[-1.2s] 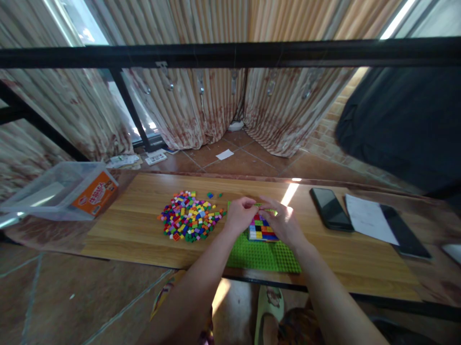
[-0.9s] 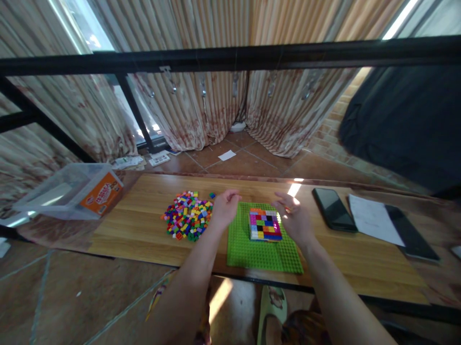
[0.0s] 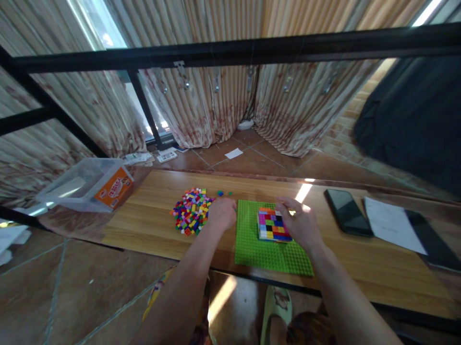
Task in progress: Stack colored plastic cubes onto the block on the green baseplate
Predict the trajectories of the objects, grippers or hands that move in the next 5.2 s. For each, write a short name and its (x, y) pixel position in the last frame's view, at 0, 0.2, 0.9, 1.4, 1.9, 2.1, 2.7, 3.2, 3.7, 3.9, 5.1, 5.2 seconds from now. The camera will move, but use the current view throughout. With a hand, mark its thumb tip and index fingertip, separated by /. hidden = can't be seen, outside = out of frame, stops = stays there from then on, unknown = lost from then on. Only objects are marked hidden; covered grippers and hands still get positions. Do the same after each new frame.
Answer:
orange plastic cube: hidden hidden (245, 201) (262, 206) (257, 203) (261, 208) (264, 210) stops
left hand: (231, 210)/(235, 211) (230, 212)/(234, 213) (244, 204)/(246, 204) (264, 211)/(264, 206) (254, 206)/(257, 205) (258, 209)/(264, 208) (263, 210)/(266, 210) (263, 210)/(266, 209) (262, 209)/(264, 209) (263, 211)/(264, 211) stops
right hand: (280, 205)/(276, 200) (282, 204)/(277, 200) (274, 206)/(268, 203) (263, 212)/(257, 210) (268, 211)/(266, 210) (263, 212)/(262, 210) (262, 211)/(263, 209) (267, 207)/(267, 206) (269, 210)/(267, 210) (268, 211)/(266, 210) (264, 211)/(259, 211) (264, 211)/(260, 210)

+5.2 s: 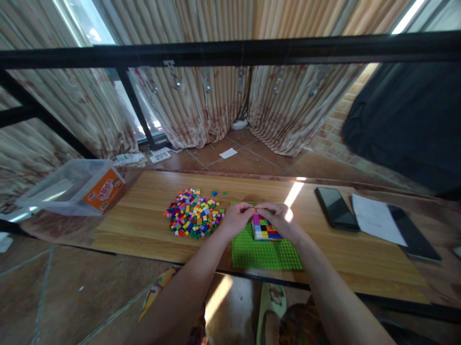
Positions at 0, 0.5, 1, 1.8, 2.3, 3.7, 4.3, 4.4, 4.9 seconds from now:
red plastic cube: hidden hidden hidden (182, 195) (190, 189) (257, 208) (259, 210) (259, 209) (260, 213)
left hand: (254, 210)/(258, 212) (256, 210)/(259, 211) (242, 202)/(246, 203) (178, 196)/(182, 196) (194, 191)/(196, 191) (254, 209)/(260, 210) (255, 210)/(259, 210) (256, 211)/(259, 210) (191, 223)/(195, 220)
right hand: (257, 210)/(253, 209) (260, 206)/(257, 209) (263, 207)/(258, 209) (262, 202)/(258, 207) (263, 199)/(260, 202) (258, 211)/(260, 208) (257, 213)/(258, 211) (258, 213)/(258, 210) (273, 200)/(271, 201)

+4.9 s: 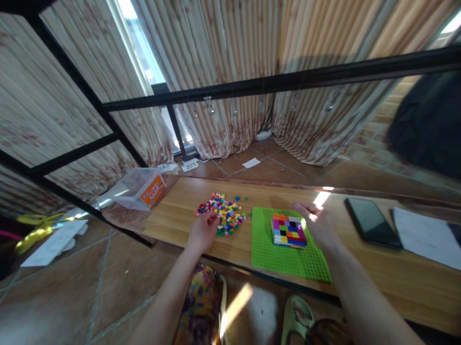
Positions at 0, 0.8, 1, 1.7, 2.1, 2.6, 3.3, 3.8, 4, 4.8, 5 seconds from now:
left hand: (218, 221)/(221, 219) (209, 229)/(211, 229) (198, 223)/(202, 218) (212, 195)/(216, 194) (213, 199)/(215, 200) (212, 203)/(215, 204) (263, 206)/(263, 207) (288, 216)/(286, 217) (289, 213)/(286, 220) (278, 211)/(284, 208) (280, 211)/(285, 209)
right hand: (294, 205)/(292, 206) (297, 209)/(292, 210) (297, 211)/(294, 212) (287, 212)/(285, 215) (288, 212)/(285, 217) (291, 213)/(287, 217) (292, 210)/(287, 207) (289, 217)/(281, 213) (291, 216)/(282, 215) (287, 216)/(281, 216) (286, 216)/(283, 216)

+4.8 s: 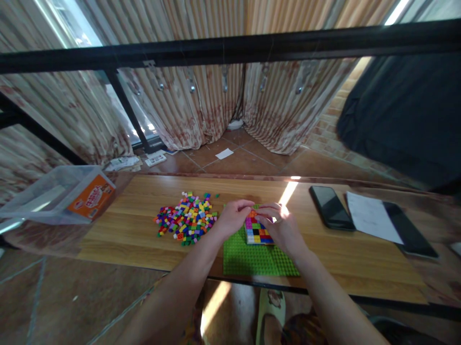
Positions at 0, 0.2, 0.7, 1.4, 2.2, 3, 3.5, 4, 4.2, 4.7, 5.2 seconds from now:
left hand: (250, 209)/(256, 205) (252, 209)/(257, 206) (255, 213)/(259, 210) (251, 208)/(256, 204) (252, 210)/(256, 206) (181, 185)/(184, 184) (171, 187)/(171, 185) (171, 188)/(171, 186) (165, 187)/(166, 186) (183, 225)/(187, 224) (185, 229)/(188, 230)
right hand: (259, 214)/(253, 215) (258, 214)/(255, 214) (257, 215)/(256, 214) (259, 208)/(255, 211) (254, 209)/(252, 209) (206, 242)/(201, 240) (180, 246)/(179, 238) (187, 237)/(186, 236) (192, 233)/(191, 233) (208, 223)/(209, 221) (209, 219)/(208, 218)

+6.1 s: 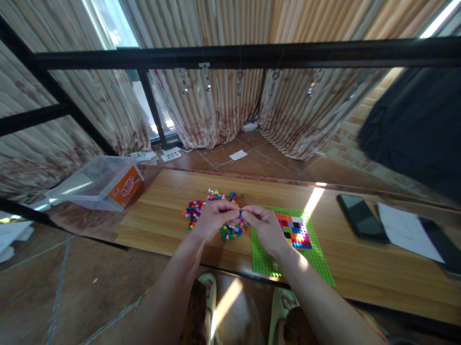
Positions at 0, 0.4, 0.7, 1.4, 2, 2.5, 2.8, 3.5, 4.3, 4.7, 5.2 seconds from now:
blue plastic cube: (233, 195) (233, 195) (233, 195) (233, 195) (233, 195) (233, 195) (233, 195) (233, 195) (233, 193) (239, 189) (287, 211)
green plastic cube: hidden hidden hidden hidden hidden hidden hidden hidden (231, 193) (237, 188) (285, 211)
blue plastic cube: (241, 211) (266, 201) (288, 197) (290, 213) (290, 217) stops
left hand: (243, 213)/(240, 213) (223, 220)/(225, 223) (217, 222)/(224, 223) (224, 218)/(225, 221) (237, 207)/(233, 216) (264, 212)/(266, 214) (276, 213)/(279, 212) (288, 215)/(290, 213) (229, 198)/(237, 193) (240, 194)/(244, 191) (292, 219)/(285, 208)
right hand: (241, 213)/(238, 216) (270, 199)/(268, 196) (291, 197)/(289, 194) (290, 214)/(289, 213) (295, 218)/(289, 216) (295, 218)/(290, 217) (292, 218)/(289, 216) (291, 217)/(288, 204) (294, 215)/(290, 206) (299, 209)/(295, 204) (293, 214)/(289, 213)

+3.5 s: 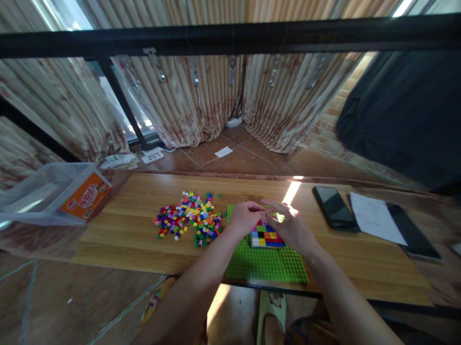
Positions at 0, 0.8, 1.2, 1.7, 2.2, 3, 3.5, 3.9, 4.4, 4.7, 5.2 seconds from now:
blue plastic cube: (210, 196) (209, 195) (214, 190) (257, 212) (276, 204) (264, 216) (265, 220) hidden hidden hidden (270, 220)
green plastic cube: hidden (207, 195) (211, 190) (254, 213) (247, 205) (249, 210) (247, 209) (253, 209) (262, 209) (265, 208) (270, 209)
left hand: (263, 214)/(265, 212) (205, 201)/(213, 195) (215, 196)/(218, 192) (262, 220)/(255, 209) (250, 211)/(250, 206) (247, 214)/(257, 210) (248, 218)/(265, 214) (253, 216)/(264, 210) (263, 207)/(263, 209) (264, 202)/(264, 213) (268, 210)/(268, 209)
right hand: (265, 217)/(261, 203) (267, 214)/(265, 205) (271, 208)/(268, 203) (260, 216)/(258, 214) (276, 207)/(270, 201) (264, 218)/(261, 215) (264, 218)/(261, 216) (267, 216)/(263, 208) (266, 213)/(264, 207) (270, 211)/(264, 209) (272, 211)/(264, 209)

